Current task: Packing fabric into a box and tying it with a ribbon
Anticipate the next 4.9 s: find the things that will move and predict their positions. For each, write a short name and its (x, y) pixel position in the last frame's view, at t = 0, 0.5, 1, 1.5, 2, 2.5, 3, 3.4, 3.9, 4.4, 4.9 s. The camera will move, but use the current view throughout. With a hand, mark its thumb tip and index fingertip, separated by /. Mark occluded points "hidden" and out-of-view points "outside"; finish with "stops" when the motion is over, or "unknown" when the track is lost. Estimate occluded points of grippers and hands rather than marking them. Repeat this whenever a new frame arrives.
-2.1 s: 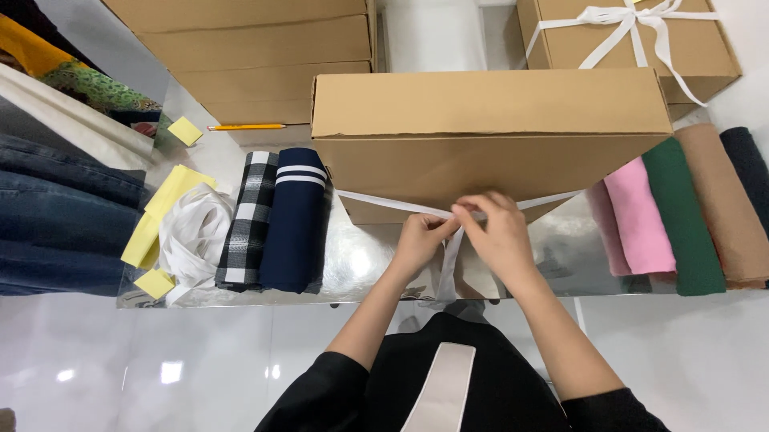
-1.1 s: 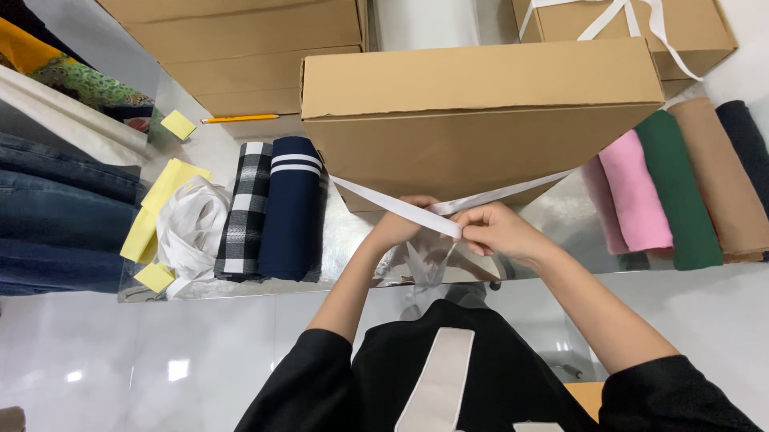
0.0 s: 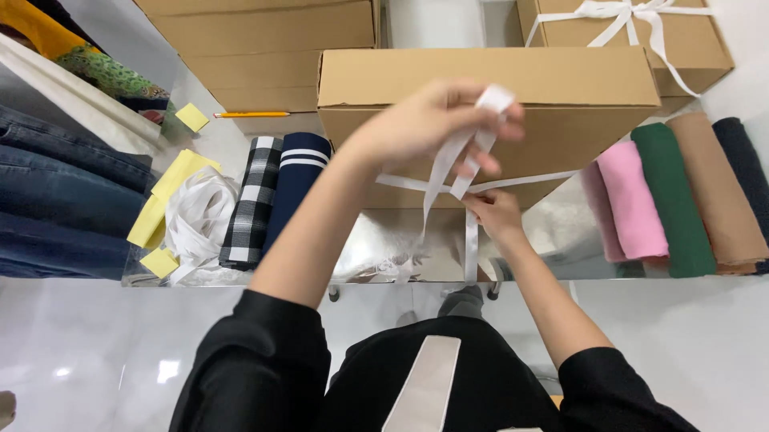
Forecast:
brown cardboard box: (483, 125) (483, 125) (483, 125) (483, 125) (483, 125) (483, 125) (483, 125) (483, 125) (489, 129) (486, 117) (439, 158)
long white ribbon: (457, 190) (455, 189) (454, 187) (466, 179) (466, 174) (458, 164) (457, 164) (458, 165) (459, 176) (449, 180) (378, 227)
left hand: (495, 113)/(518, 117) outside/(456, 34) (438, 191)/(438, 163) (490, 135)/(467, 136) (494, 96)/(459, 87) (485, 87)/(475, 83) (476, 57)/(453, 61) (475, 57)/(475, 46) (498, 148)/(480, 71) (459, 141)/(464, 44) (341, 199)/(376, 55)
right hand: (460, 194)/(465, 205) (458, 193)/(464, 204) (460, 188)/(464, 195) (468, 189)/(462, 199) (450, 199)/(443, 199) (441, 185)/(434, 194) (439, 189)/(433, 197) (439, 188)/(433, 197) (437, 195)/(433, 203) (442, 220)/(434, 225) (474, 188)/(473, 194)

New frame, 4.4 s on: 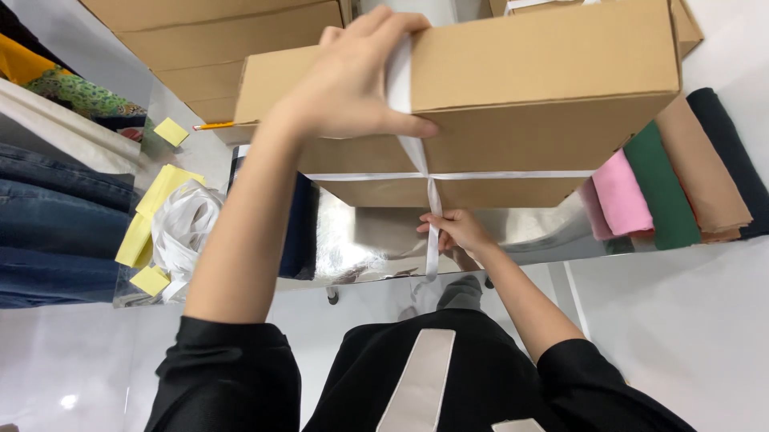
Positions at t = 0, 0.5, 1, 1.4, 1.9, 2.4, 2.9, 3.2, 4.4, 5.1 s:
brown cardboard box: (457, 110) (409, 156) (411, 226) (439, 228) (453, 185) (459, 172) stops
long white ribbon: (429, 176) (362, 229) (380, 159) (412, 174) (432, 164) (455, 169) (455, 170) (447, 170) (451, 178) (459, 174)
left hand: (430, 137)/(425, 39) (309, 207)/(330, 58) (355, 269)/(376, 179) (402, 274)/(413, 219) (430, 234)/(458, 232) (460, 238)/(462, 226) (449, 202)/(458, 195) (444, 189)/(436, 186) (449, 184)/(443, 183) (450, 185)/(451, 180)
right hand: (428, 216)/(421, 222) (457, 181)/(458, 188) (456, 65)/(442, 66) (505, 12)/(483, 24) (510, 20)/(490, 5) (486, 228)/(474, 228) (462, 286)/(451, 288) (465, 184)/(458, 172) (467, 71)/(456, 66) (478, 198)/(490, 197)

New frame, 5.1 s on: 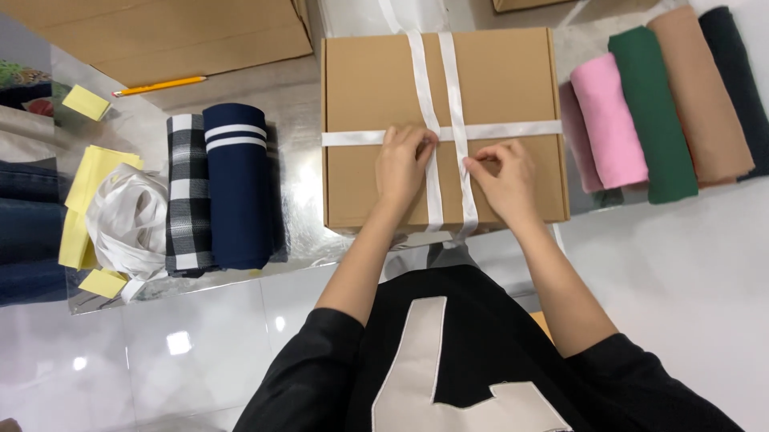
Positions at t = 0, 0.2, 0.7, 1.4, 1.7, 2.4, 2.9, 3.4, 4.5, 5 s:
long white ribbon: (442, 133) (441, 134) (444, 139) (441, 133) (431, 134) (431, 134) (425, 138) (425, 136) (431, 137) (428, 153)
left hand: (432, 148)/(433, 143) (430, 146)/(428, 139) (442, 140)/(434, 150) (415, 20)/(434, 22) (421, 58)/(403, 41) (450, 91)/(450, 81) (406, 110)/(414, 101) (398, 132)/(410, 126) (448, 169)/(444, 167) (457, 230)/(460, 224)
right hand: (465, 160)/(478, 157) (453, 179)/(470, 177) (463, 194)/(465, 193) (471, 197)/(461, 199) (477, 63)/(473, 66) (454, 74)/(454, 70) (448, 59)/(451, 59) (468, 37)/(465, 42) (473, 149)/(468, 133) (469, 229)/(455, 213)

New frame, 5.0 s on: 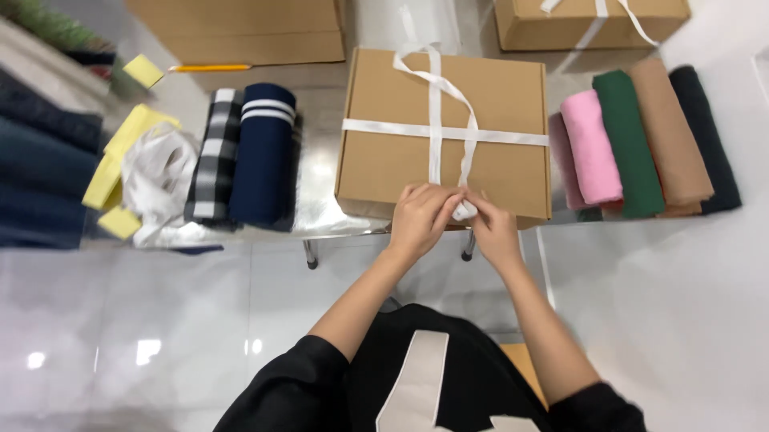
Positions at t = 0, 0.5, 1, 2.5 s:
long white ribbon: (442, 133) (446, 152) (452, 161) (445, 130)
left hand: (460, 197)/(462, 194) (453, 284)/(455, 270) (448, 324)/(431, 286) (423, 133)/(429, 126)
right hand: (469, 208)/(459, 193) (477, 312)/(459, 306) (469, 361)/(457, 357) (448, 170)/(438, 171)

